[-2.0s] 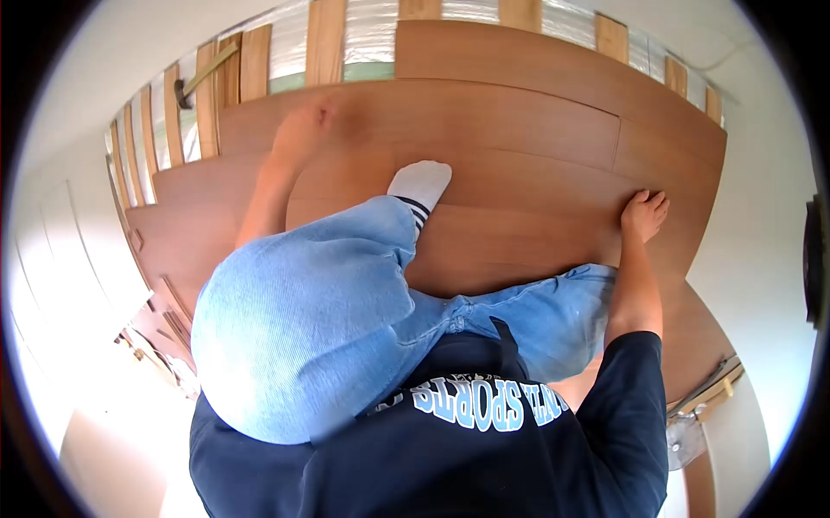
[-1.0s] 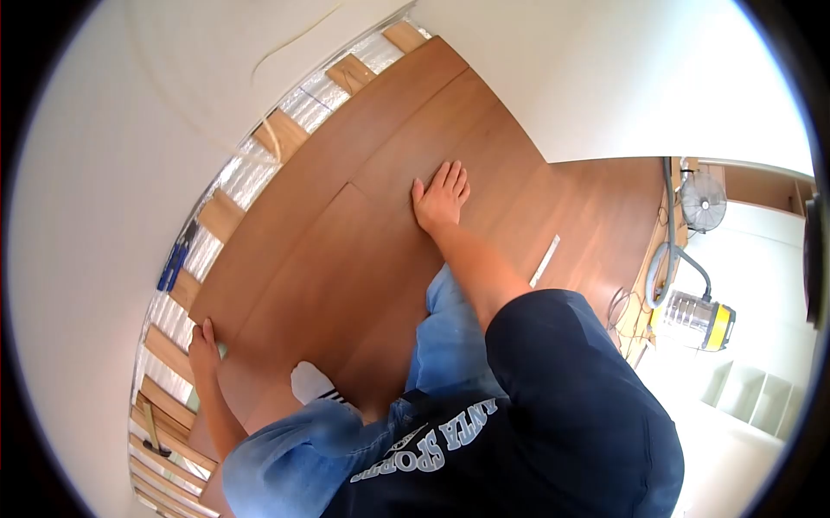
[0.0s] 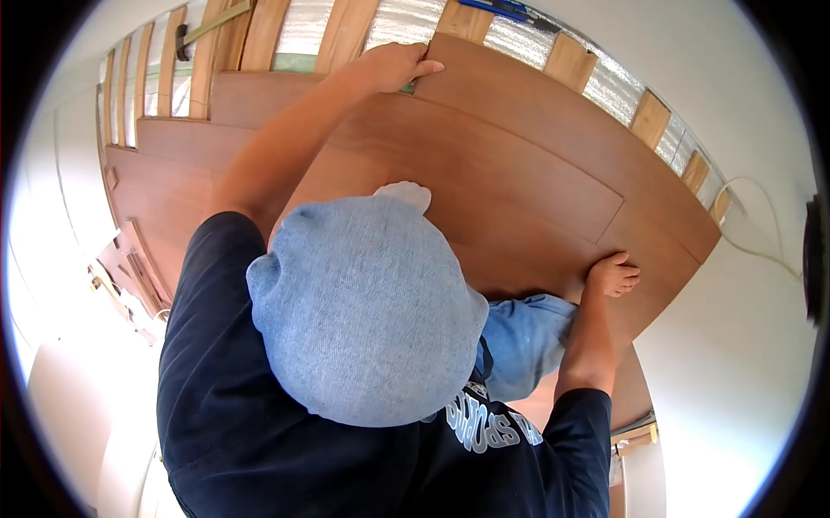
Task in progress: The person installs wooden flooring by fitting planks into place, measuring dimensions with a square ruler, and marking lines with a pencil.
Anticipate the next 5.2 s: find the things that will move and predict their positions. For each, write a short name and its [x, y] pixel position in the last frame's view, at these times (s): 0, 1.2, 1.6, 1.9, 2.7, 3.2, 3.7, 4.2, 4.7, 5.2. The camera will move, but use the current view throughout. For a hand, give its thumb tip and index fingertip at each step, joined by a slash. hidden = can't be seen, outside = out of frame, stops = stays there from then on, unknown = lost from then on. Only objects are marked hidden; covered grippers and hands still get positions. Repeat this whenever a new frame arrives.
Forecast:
long brown floor plank: [590, 140] [601, 145] [587, 142] [589, 141] [596, 145] [595, 145] [592, 140] [629, 162] stops
left hand: [444, 67]/[417, 65] [535, 125]/[571, 103] [539, 130]/[573, 109] [537, 136]/[574, 115] [539, 102]/[554, 76] [545, 106]/[554, 79] [533, 143]/[542, 98] [444, 192]/[469, 172] outside outside
right hand: [625, 252]/[639, 270] [622, 250]/[637, 267] [713, 190]/[727, 198] [691, 187]/[700, 186] [683, 186]/[685, 186] [684, 195]/[684, 195] [636, 205]/[661, 205] [617, 325]/[624, 320] [499, 360]/[496, 361] [466, 374]/[480, 374]

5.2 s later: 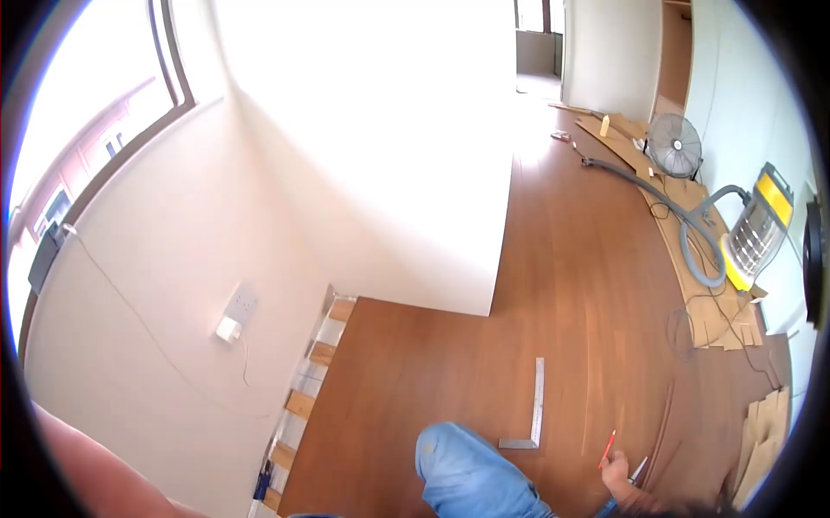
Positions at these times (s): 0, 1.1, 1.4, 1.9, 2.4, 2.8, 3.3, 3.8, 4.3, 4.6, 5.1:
short brown floor plank: hidden hidden [678, 463] [650, 447] [395, 403] [329, 369] [320, 338] [313, 326] [316, 328] [311, 331] [303, 337]
red pencil: [607, 449] hidden hidden hidden [466, 390] [396, 323] [447, 347] [445, 347] [446, 347] stops
left hand: outside/[420, 511] [346, 398]/[346, 373] [350, 443]/[351, 429] [367, 430]/[371, 419] [350, 396]/[357, 382] [298, 416]/[305, 415] [299, 389]/[299, 389] [299, 375]/[294, 375] [304, 377]/[303, 379] stops
right hand: [597, 449]/[596, 434] [646, 509]/[651, 506] [645, 471]/[657, 466] [632, 446]/[655, 430] [460, 412]/[479, 397] [398, 328]/[394, 325] [453, 350]/[447, 340] stops

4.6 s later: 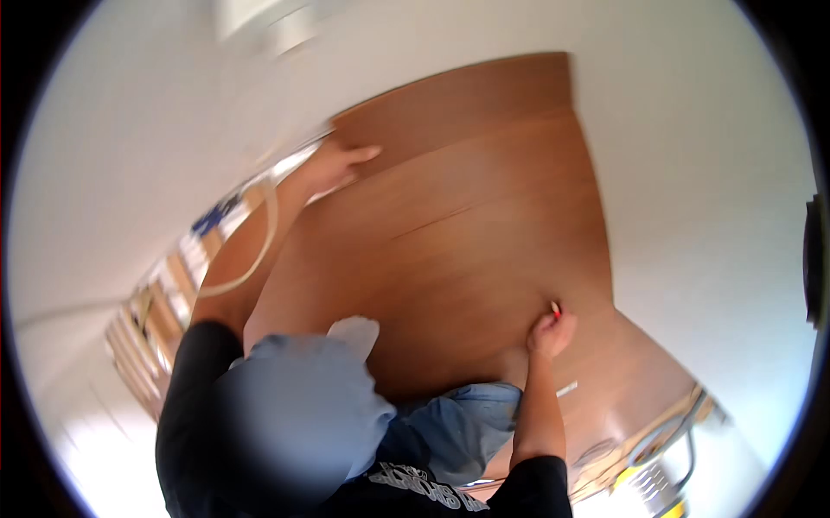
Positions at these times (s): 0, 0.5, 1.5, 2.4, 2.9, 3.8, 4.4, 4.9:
short brown floor plank: [456, 106] [444, 110] [467, 101] [452, 108] [457, 105] [450, 109] [436, 231] [477, 281]
left hand: [377, 152]/[373, 141] [375, 153]/[369, 135] [366, 128]/[364, 121] [353, 123]/[362, 123] [355, 127]/[359, 128] [367, 140]/[365, 132] [344, 253]/[349, 242] [379, 287]/[372, 280]

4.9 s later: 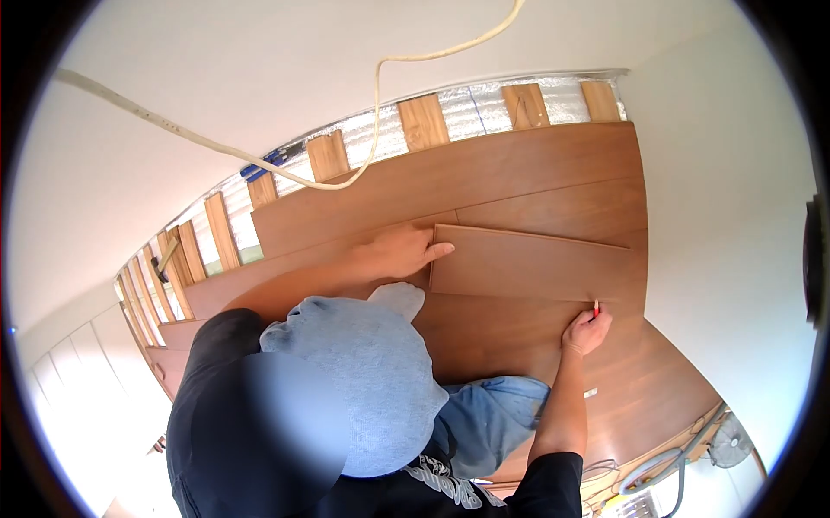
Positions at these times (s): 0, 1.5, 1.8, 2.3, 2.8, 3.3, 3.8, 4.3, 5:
short brown floor plank: [532, 264] [544, 267] [533, 264] [551, 299] stops
metal square ruler: [590, 392] [590, 392] [590, 392] [635, 478] [472, 258] [440, 193] [446, 200] [446, 200] [440, 178]
red pencil: [595, 311] [596, 383] [548, 418] [613, 476] [463, 340] [477, 328] [495, 287] [501, 260] [455, 175]
left hand: [437, 254]/[428, 247] [443, 257]/[431, 218] [450, 239]/[429, 204] [448, 325]/[451, 320] [434, 237]/[437, 210] [403, 146]/[400, 130] [407, 158]/[406, 139] stops
right hand: [594, 310]/[599, 301] [585, 379]/[595, 385] [540, 402]/[536, 403] [608, 464]/[620, 454] [474, 316]/[462, 311] [481, 316]/[473, 301] [489, 301]/[486, 294] [491, 277]/[493, 267] [458, 193]/[462, 180]

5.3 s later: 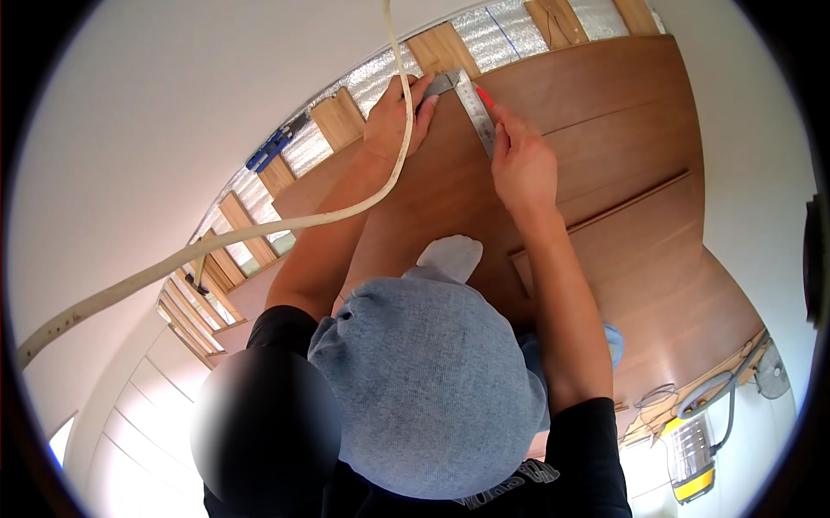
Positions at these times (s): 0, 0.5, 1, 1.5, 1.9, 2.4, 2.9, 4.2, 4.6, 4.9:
short brown floor plank: [616, 233] [616, 233] [616, 233] [615, 241] [605, 213] [558, 54] [564, 9] stops
metal square ruler: [475, 113] [475, 111] [468, 184] stops
red pencil: [486, 101] [490, 107] [633, 290] [629, 276] [629, 263] [644, 235] stops
left hand: [434, 100]/[430, 79] [434, 100]/[430, 79] [404, 170]/[399, 147] [501, 236]/[514, 213] [478, 214]/[506, 202] [446, 85]/[435, 67] [463, 43]/[453, 19] [480, 41]/[470, 24] [483, 48]/[460, 44] [463, 39]/[446, 41]
right hand: [501, 127]/[500, 108] [503, 140]/[501, 117] [614, 280]/[611, 284] [605, 266]/[600, 281] [608, 249]/[595, 255] [638, 229]/[641, 223] [642, 243]/[651, 229] stops

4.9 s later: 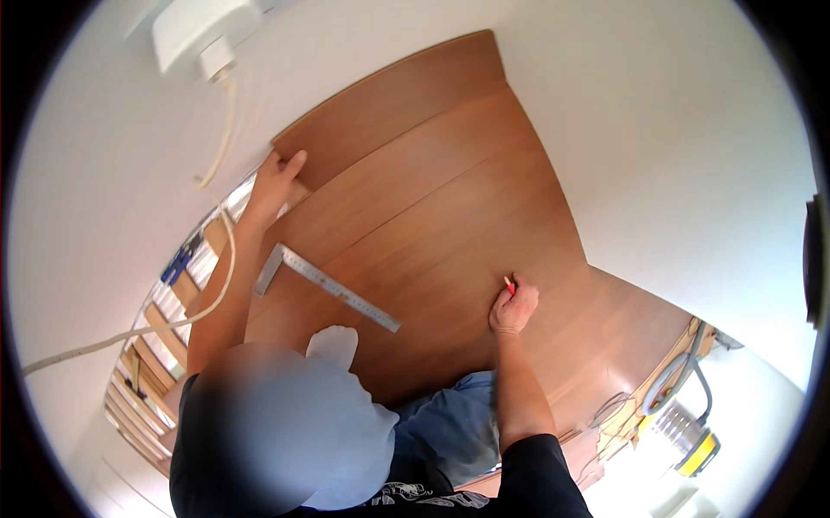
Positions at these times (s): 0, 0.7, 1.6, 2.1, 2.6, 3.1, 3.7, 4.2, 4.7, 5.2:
short brown floor plank: [392, 101] [380, 108] [380, 109] [382, 107] [378, 111] [382, 106] [387, 97] [397, 93] [397, 111] [397, 111]
red pencil: [510, 286] [512, 284] [512, 285] [511, 285] [512, 285] [511, 285] [540, 216] [536, 209] [535, 205] [525, 201]
left hand: [304, 156]/[296, 158] [302, 151]/[301, 154] [304, 151]/[308, 154] [303, 150]/[304, 153] [304, 150]/[307, 153] [306, 152]/[306, 153] [303, 149]/[297, 156] [307, 154]/[298, 161] [286, 246]/[260, 232] [301, 351]/[282, 331]
right hand: [512, 288]/[516, 275] [508, 287]/[512, 273] [510, 288]/[515, 273] [511, 287]/[515, 274] [510, 288]/[516, 273] [510, 288]/[515, 274] [532, 210]/[535, 201] [533, 212]/[534, 204] [531, 213]/[533, 204] [526, 210]/[529, 198]

